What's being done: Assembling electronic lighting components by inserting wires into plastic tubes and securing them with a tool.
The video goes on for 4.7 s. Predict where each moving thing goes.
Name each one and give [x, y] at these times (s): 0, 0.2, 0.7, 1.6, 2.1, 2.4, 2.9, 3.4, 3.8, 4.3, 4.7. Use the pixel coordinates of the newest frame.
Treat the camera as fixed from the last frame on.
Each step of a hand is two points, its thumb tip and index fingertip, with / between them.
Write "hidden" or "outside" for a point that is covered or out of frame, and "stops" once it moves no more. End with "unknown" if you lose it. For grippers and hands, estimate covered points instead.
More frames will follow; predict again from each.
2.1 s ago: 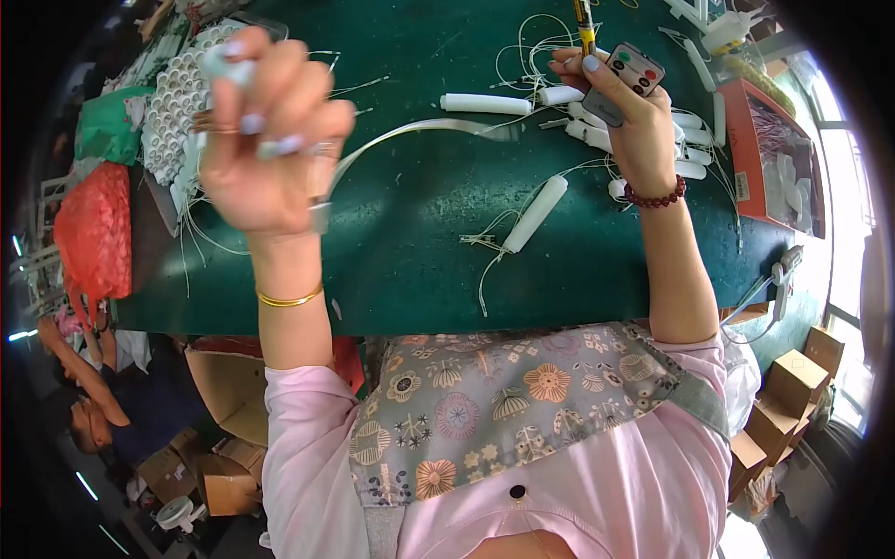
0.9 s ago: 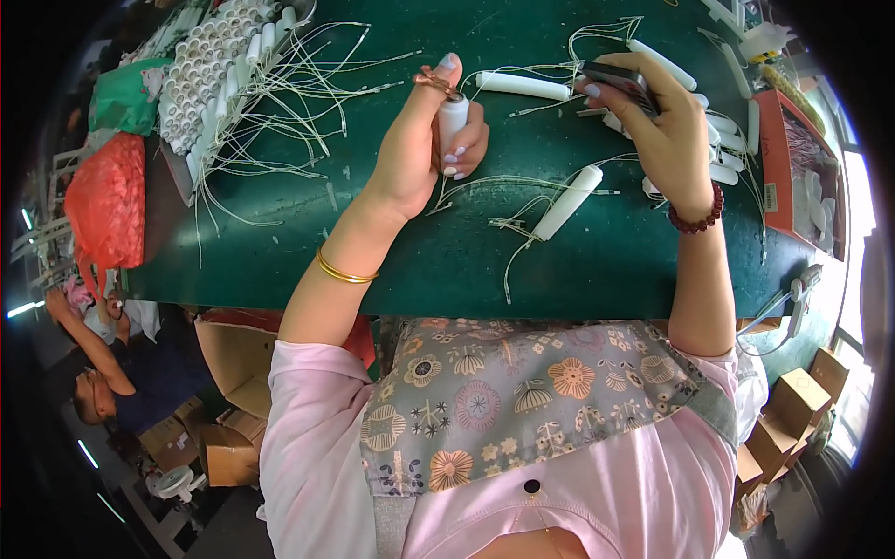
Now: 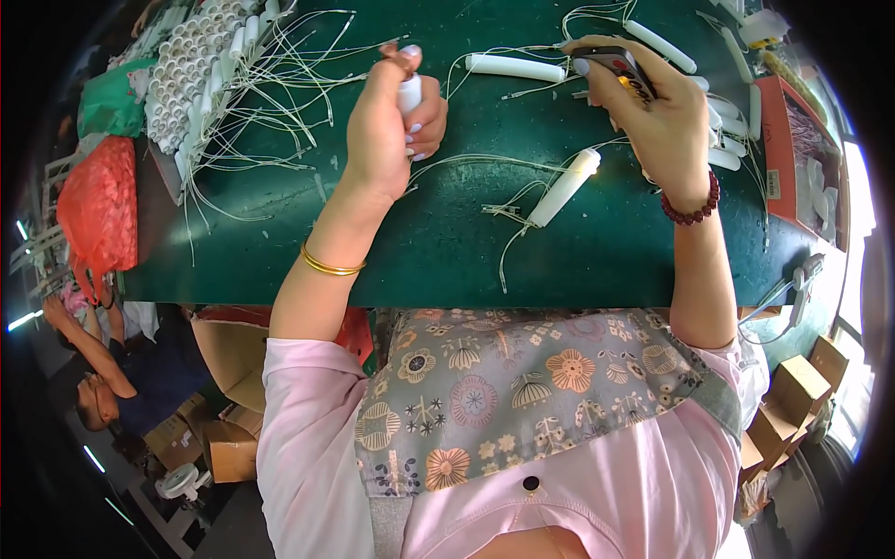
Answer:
small grey remote control: [615, 67] [611, 69] [562, 135] [522, 199] [520, 216] [545, 172] [662, 61] [651, 68] [611, 89] [611, 109] [637, 75]
yellow and black battery stick: hidden hidden hidden [441, 216] [462, 238] [479, 173] outside outside [572, 18] [525, 117] [561, 63]
white plastic tube with wire: [410, 98] [504, 136] [493, 144] [301, 21] [203, 91] [191, 126] hidden hidden hidden hidden hidden
white plastic tube with wire: [515, 67] [515, 67] [515, 67] [515, 67] [515, 67] [515, 67] [531, 73] [452, 44] [514, 87] [503, 95] [483, 97]
left hand: [407, 50]/[405, 118] [520, 153]/[496, 153] [475, 161]/[493, 141] [232, 56]/outside [204, 82]/[222, 82] [179, 108]/[178, 118] [536, 84]/[529, 71] [451, 36]/[451, 13] [462, 89]/[503, 60] [504, 123]/[523, 104] [501, 110]/[494, 86]
right hand: [593, 68]/[581, 45] [573, 83]/[557, 52] [527, 172]/[525, 125] [491, 244]/[474, 218] [497, 263]/[476, 236] [506, 217]/[488, 183] [627, 34]/[600, 39] [611, 50]/[584, 53] [566, 87]/[541, 80] [581, 98]/[566, 71] [623, 58]/[606, 30]

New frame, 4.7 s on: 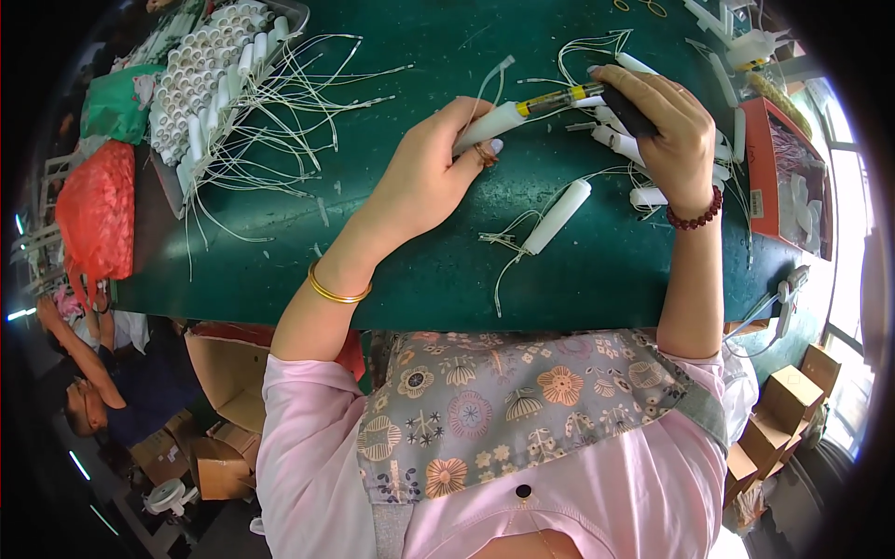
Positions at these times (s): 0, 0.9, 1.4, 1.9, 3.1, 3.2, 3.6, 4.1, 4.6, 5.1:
small grey remote control: [628, 110] [592, 109] [577, 123] [560, 136] [546, 170] [539, 181] [539, 168] [611, 133] [544, 199] [552, 203]
yellow and black battery stick: [558, 99] hidden hidden hidden hidden hidden hidden [543, 123] [480, 208] [493, 211]
white plastic tube with wire: [484, 130] [413, 130] [421, 142] [470, 126] [476, 188] [488, 193] [485, 170] [442, 151] [434, 165] [459, 182]
left hand: [500, 144]/[494, 120] [415, 83]/[405, 153] [423, 95]/[405, 164] [449, 135]/[445, 119] [491, 162]/[500, 189] [490, 182]/[495, 198] [466, 181]/[478, 162] [421, 162]/[440, 141] [429, 189]/[445, 146] [429, 201]/[453, 169]
right hand: [615, 95]/[600, 68] [584, 105]/[562, 78] [560, 124]/[543, 101] [531, 170]/[519, 127] [525, 188]/[527, 154] [523, 204]/[519, 166] [515, 202]/[498, 147] [596, 144]/[584, 124] [556, 193]/[534, 184] [560, 188]/[543, 181]

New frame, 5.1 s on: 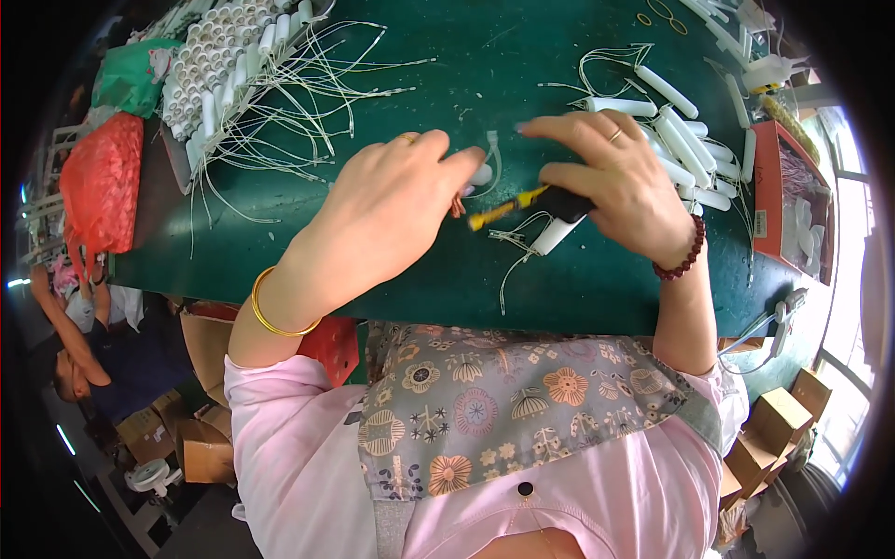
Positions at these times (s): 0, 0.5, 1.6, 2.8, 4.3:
small grey remote control: [565, 204] [555, 199] [652, 133] [630, 119] [573, 148]
yellow and black battery stick: [506, 208] [492, 198] [605, 84] [563, 104] hidden
white plastic tube with wire: [475, 176] [348, 88] [273, 34] hidden hidden
white plastic tube with wire: [557, 231] [557, 231] [557, 231] [488, 115] [372, 98]
left hand: [444, 192]/[470, 163] [351, 85]/[382, 65] [287, 54]/[281, 47] [489, 134]/[497, 104] [382, 58]/[387, 116]
right hand: [574, 191]/[558, 182] [568, 190]/[538, 172] [605, 126]/[589, 100] [627, 113]/[609, 83] [553, 153]/[541, 127]

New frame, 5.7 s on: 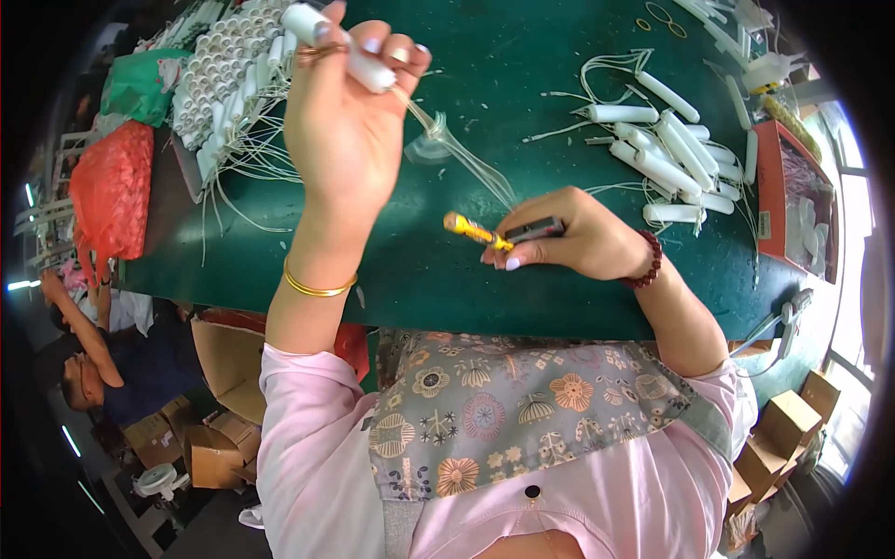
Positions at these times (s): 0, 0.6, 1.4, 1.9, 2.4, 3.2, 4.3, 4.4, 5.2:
small grey remote control: [534, 231] [538, 234] [535, 269] [594, 225] [625, 139] [613, 150] [549, 190] [549, 190] [572, 159]
yellow and black battery stick: [477, 232] [491, 234] [475, 296] [530, 234] [561, 121] [560, 132] hidden hidden hidden
white plastic tube with wire: [340, 49] [252, 66] hidden hidden hidden hidden hidden hidden hidden
white plastic tube with wire: [622, 113] [622, 113] [633, 113] [491, 49] [500, 135] [513, 148] [431, 128] [433, 129] [529, 147]
left hand: [332, 32]/[368, 8] [255, 49]/[261, 58] [612, 118]/[607, 106] [462, 52]/[451, 20] [510, 146]/[516, 130] [517, 159]/[521, 139] [425, 84]/[416, 154] [428, 85]/[418, 155] [496, 153]/[514, 143]
right hand: [511, 261]/[497, 243] [514, 273]/[500, 256] [520, 303]/[498, 289] [565, 264]/[543, 240] [621, 129]/[603, 99] [613, 141]/[590, 107] [534, 192]/[529, 177] [535, 192]/[528, 175] [539, 177]/[547, 136]

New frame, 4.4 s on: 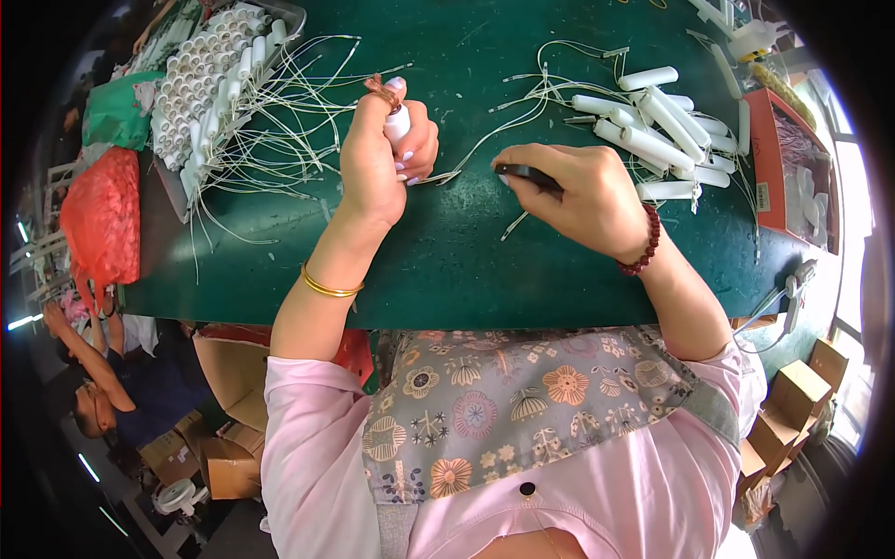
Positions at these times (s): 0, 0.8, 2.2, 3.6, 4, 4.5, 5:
small grey remote control: [530, 176] [551, 141] [516, 227] [535, 254] [631, 106] [600, 120] [580, 126]
yellow and black battery stick: hidden hidden [452, 246] [455, 299] [549, 84] [538, 111] hidden
white plastic tube with wire: [397, 126] [507, 135] [209, 101] hidden hidden hidden hidden
white plastic tube with wire: hidden hidden hidden [360, 56] [471, 130] [480, 143] [474, 167]
left hand: [390, 80]/[388, 154] [468, 143]/[487, 131] [212, 76]/[213, 87] [285, 59]/[334, 25] [491, 143]/[503, 119] [510, 158]/[498, 137] [485, 134]/[488, 165]
right hand: [515, 180]/[506, 163] [518, 163]/[522, 119] [505, 259]/[478, 238] [523, 289]/[498, 273] [610, 109]/[598, 83] [621, 115]/[582, 78] [558, 135]/[530, 80]

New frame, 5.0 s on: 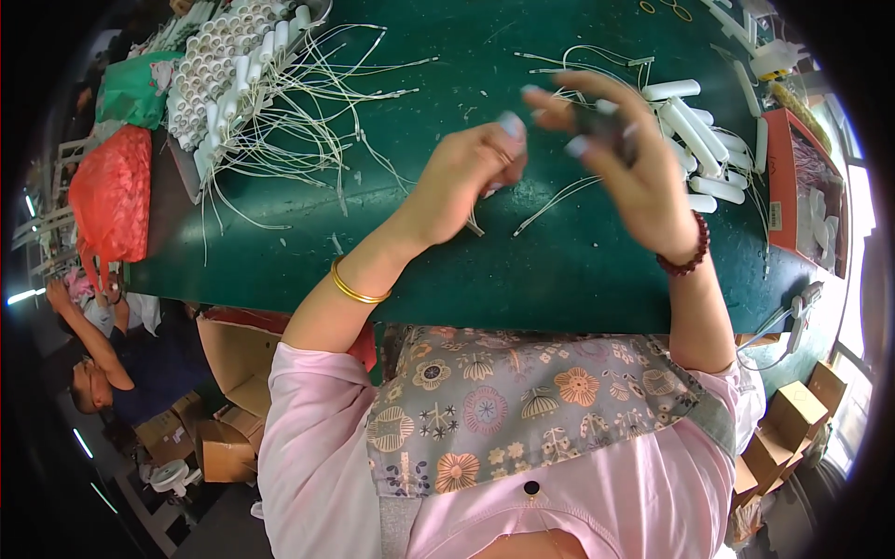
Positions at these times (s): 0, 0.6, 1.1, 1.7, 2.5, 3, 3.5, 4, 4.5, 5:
small grey remote control: [607, 133] [593, 122] [592, 141] [578, 155] [562, 250] [528, 262] [547, 246] [544, 276] [571, 251] [649, 134]
yellow and black battery stick: hidden hidden hidden hidden [509, 287] [479, 276] [492, 265] [481, 313] [502, 281] [583, 96]
white plastic tube with wire: [499, 165] [509, 194] [545, 211] [523, 170] [468, 60] [281, 50] outside hidden hidden hidden
white plastic tube with wire: hidden hidden hidden hidden hidden hidden hidden hidden [633, 92] [350, 45]
left hand: [514, 133]/[512, 164] [514, 162]/[480, 224] [547, 205]/[507, 242] [498, 172]/[490, 165] [435, 18]/[499, 7] [278, 33]/[292, 34] outside [687, 142]/[695, 133] [621, 98]/[616, 82] [308, 14]/[344, 2]
right hand: [584, 140]/[561, 83] [600, 120]/[583, 111] [572, 143]/[569, 127] [539, 221]/[533, 138] [530, 287]/[513, 260] [511, 300]/[492, 276] [523, 284]/[497, 262] [533, 315]/[503, 296] [552, 296]/[523, 272] [604, 145]/[585, 114]

